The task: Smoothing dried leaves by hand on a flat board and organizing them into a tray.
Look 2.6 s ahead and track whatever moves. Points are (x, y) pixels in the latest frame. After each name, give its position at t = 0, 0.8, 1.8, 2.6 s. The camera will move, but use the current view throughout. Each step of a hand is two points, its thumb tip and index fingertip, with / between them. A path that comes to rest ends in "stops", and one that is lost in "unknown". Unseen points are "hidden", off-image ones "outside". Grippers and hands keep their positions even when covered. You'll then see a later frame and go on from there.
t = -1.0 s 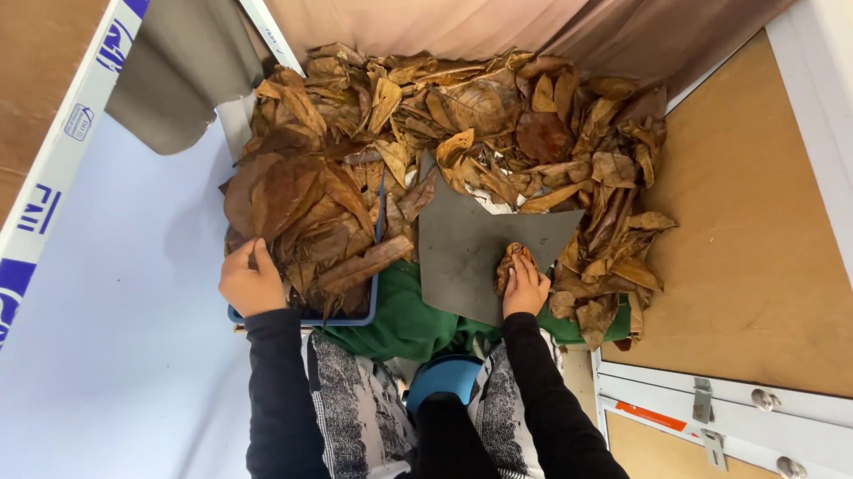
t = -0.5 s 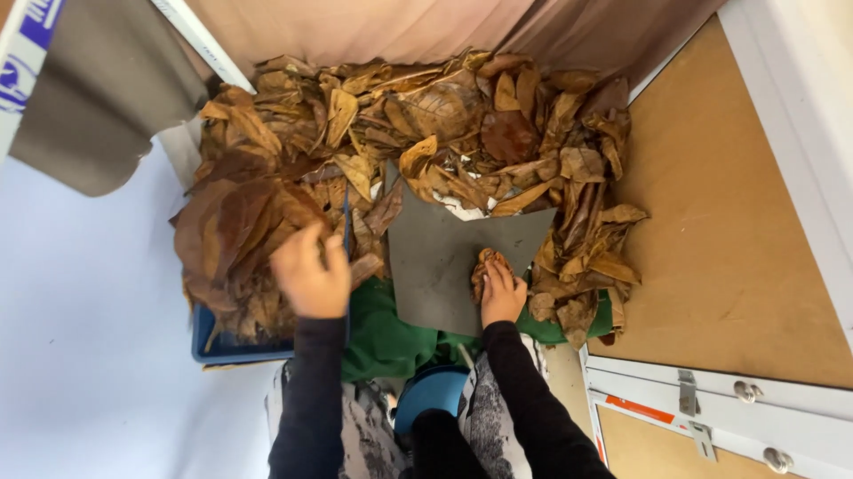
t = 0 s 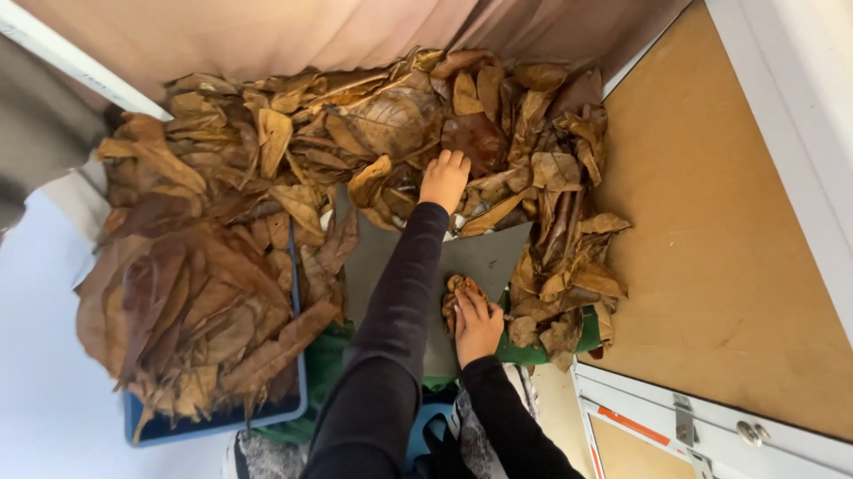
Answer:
dark reddish-brown leaf: (472, 140) (387, 247) (426, 295) (420, 303)
crumpled brown wiping wad: (461, 299) (461, 304) (425, 334) (456, 277)
left hand: (458, 176)/(465, 162) (396, 266)/(393, 271) (389, 335)/(393, 328) (383, 344)/(392, 339)
right hand: (456, 303)/(457, 288) (460, 308)/(462, 292) (426, 332)/(423, 321) (477, 290)/(453, 272)

